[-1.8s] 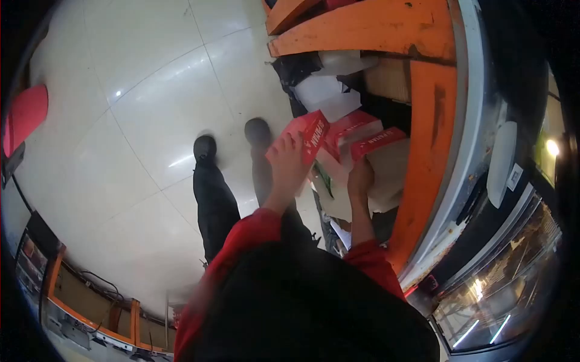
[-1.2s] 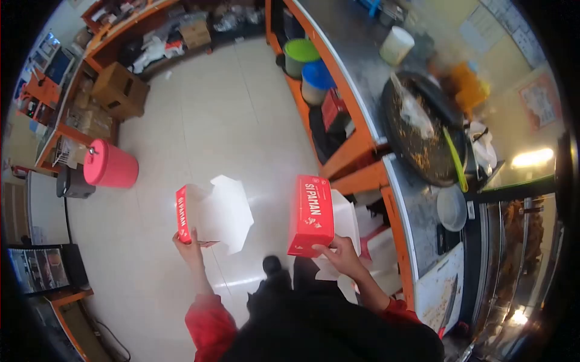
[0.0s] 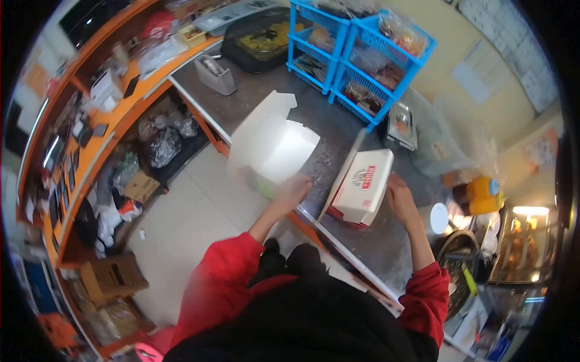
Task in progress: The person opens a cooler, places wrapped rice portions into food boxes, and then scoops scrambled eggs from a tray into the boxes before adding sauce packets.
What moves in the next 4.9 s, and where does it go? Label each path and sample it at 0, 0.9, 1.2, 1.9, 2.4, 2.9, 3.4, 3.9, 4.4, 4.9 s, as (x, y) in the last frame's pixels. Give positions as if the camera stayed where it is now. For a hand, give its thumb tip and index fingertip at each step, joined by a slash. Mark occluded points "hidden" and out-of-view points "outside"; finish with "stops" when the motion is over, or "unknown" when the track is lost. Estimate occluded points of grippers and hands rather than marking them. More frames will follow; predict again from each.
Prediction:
red and white food box: (276, 149) (265, 107) (290, 108) (284, 91) (284, 91) (284, 91) (284, 91) (284, 91) hidden hidden
red and white food box: (355, 188) (344, 163) (333, 157) (320, 152) (320, 132) (320, 132) (320, 132) (320, 132) hidden hidden
red and white food box: (360, 187) (355, 164) (343, 158) (374, 188) (342, 181) (345, 166) (339, 165) (339, 165) hidden hidden
red and white food box: (364, 186) (360, 161) (348, 152) (379, 185) (352, 177) (375, 210) (373, 204) (373, 204) hidden hidden
left hand: (312, 188)/(310, 184) (267, 132)/(265, 121) (291, 153)/(289, 111) (305, 178)/(281, 134) (323, 197)/(322, 147) (327, 195)/(314, 146) (300, 193)/(289, 158) (338, 234)/(327, 222) outside outside
right hand: (386, 196)/(381, 181) (330, 181)/(344, 170) (326, 152)/(335, 145) (344, 196)/(353, 194) (330, 178)/(336, 166) (349, 216)/(358, 208) (365, 268)/(396, 261) (380, 356)/(391, 356) outside outside

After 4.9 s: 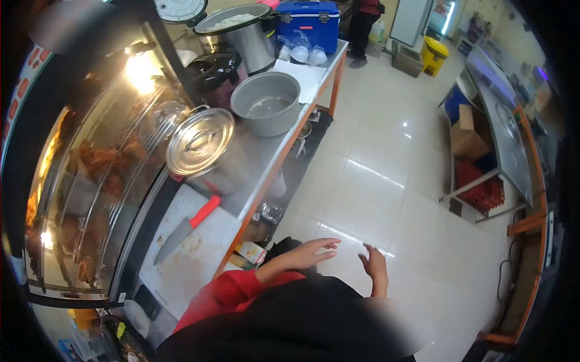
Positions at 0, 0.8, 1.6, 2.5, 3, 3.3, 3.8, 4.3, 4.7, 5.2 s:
left hand: (333, 252)/(338, 240) (322, 28)/(318, 28) (285, 21)/(286, 24) (305, 21)/(304, 22) (290, 15)/(282, 10) (290, 16)/(283, 11) (290, 14)/(284, 9) (321, 17)/(319, 15) stops
right hand: (359, 255)/(365, 244) (358, 40)/(355, 38) (332, 16)/(326, 9) stops

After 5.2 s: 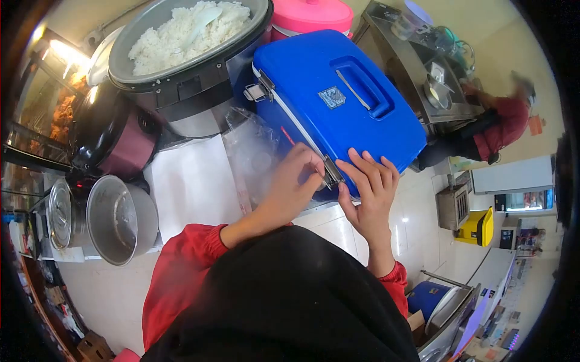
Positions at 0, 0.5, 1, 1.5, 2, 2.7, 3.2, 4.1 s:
blue cooler lid: (341, 100) (350, 91) (415, 54) stops
wrapped rice portion: hidden hidden (331, 130) (331, 130) (327, 130) (330, 123) (339, 122) (333, 127)
left hand: (316, 175)/(318, 172) (298, 164)/(300, 154) (322, 145)/(330, 133) (326, 138)/(329, 115) (322, 142)/(325, 114) unknown
right hand: (343, 185)/(340, 166) (357, 166)/(366, 154) (478, 73)/(484, 65) (333, 148)/(337, 114) (337, 151)/(331, 114) (324, 138)/(331, 116) (341, 143)/(338, 100) (342, 127)/(341, 108)

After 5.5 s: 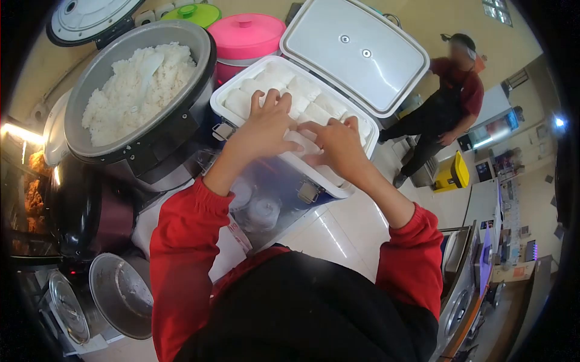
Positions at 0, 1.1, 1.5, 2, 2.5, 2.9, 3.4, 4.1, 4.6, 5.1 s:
wrapped rice portion: (303, 143) (236, 204) (246, 202) (247, 194) (250, 203) (251, 212) hidden hidden (228, 220) (228, 220)
wrapped rice portion: (314, 119) (305, 129) (305, 132) (318, 112) (307, 131) (261, 231) (206, 234) (193, 230) stops
wrapped rice portion: hidden hidden hidden hidden hidden (300, 126) (303, 130) (256, 224) (158, 231) (168, 208)
wrapped rice portion: (329, 168) (329, 168) (329, 168) (329, 168) (329, 168) (329, 168) (329, 168) (329, 168) (318, 158) (318, 154)
left hand: (296, 149)/(292, 132) (211, 189)/(229, 183) (240, 199)/(235, 184) (240, 193)/(233, 171) (245, 197)/(238, 178) (235, 232)/(249, 190) (213, 238)/(192, 217) (241, 218)/(248, 204) (155, 222)/(144, 217) (252, 247)/(233, 171)
right hand: (311, 160)/(305, 131) (302, 147)/(309, 105) (307, 149)/(305, 113) (325, 131)/(326, 96) (311, 149)/(311, 110) (264, 243)/(254, 197) (317, 135)/(305, 110) (337, 186)/(312, 147) (331, 177)/(300, 157) (329, 188)/(296, 139)

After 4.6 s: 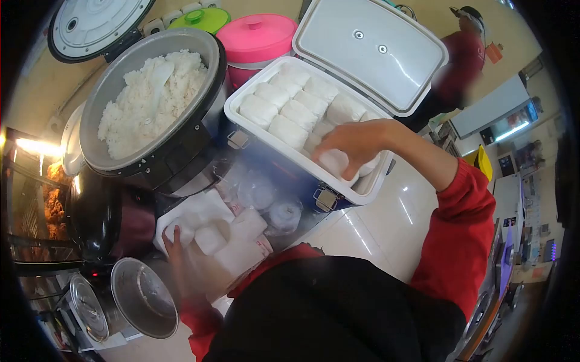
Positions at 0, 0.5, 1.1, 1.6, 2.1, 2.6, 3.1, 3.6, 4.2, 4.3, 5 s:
wrapped rice portion: (336, 163) (327, 171) (168, 246) (176, 238) hidden hidden hidden hidden hidden hidden hidden
wrapped rice portion: (345, 110) (345, 110) (340, 112) (377, 86) (423, 113) (404, 102) (378, 106) (375, 108) stops
left hand: (176, 227)/(166, 221) (265, 261)/(248, 182) (172, 243)/(161, 241) (272, 213)/(265, 175) (350, 173)/(343, 141) (379, 143)/(373, 121) (381, 143)/(359, 122) (363, 170)/(335, 148) (371, 151)/(350, 144) (359, 144)/(339, 141) (362, 127)/(343, 132)
right hand: (350, 182)/(318, 162) (344, 202)/(306, 155) (336, 126)/(348, 101) (375, 92)/(385, 77) (421, 119)/(428, 107) (400, 111)/(411, 98) (376, 121)/(381, 98) (367, 116)/(375, 104) (364, 116)/(373, 101) (367, 119)/(373, 98) (377, 125)/(376, 104)

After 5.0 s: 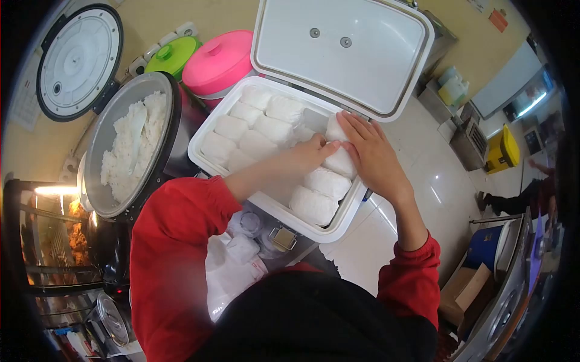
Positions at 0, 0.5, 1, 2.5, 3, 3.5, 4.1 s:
wrapped rice portion: (242, 249) (242, 249) (242, 249) (236, 249) (205, 262) (198, 310) outside
wrapped rice portion: hidden hidden hidden (175, 266) (203, 298) (198, 330) outside
left hand: (337, 143)/(322, 149) (342, 140)/(338, 123) (335, 129)/(338, 125) (189, 264)/(162, 258) (196, 304)/(203, 278) (191, 342)/(188, 314) outside
right hand: (347, 143)/(344, 116) (359, 145)/(358, 120) (326, 154)/(330, 117) (243, 261)/(218, 248) (204, 281)/(184, 259) (189, 325)/(163, 291) (177, 260)/(165, 234)

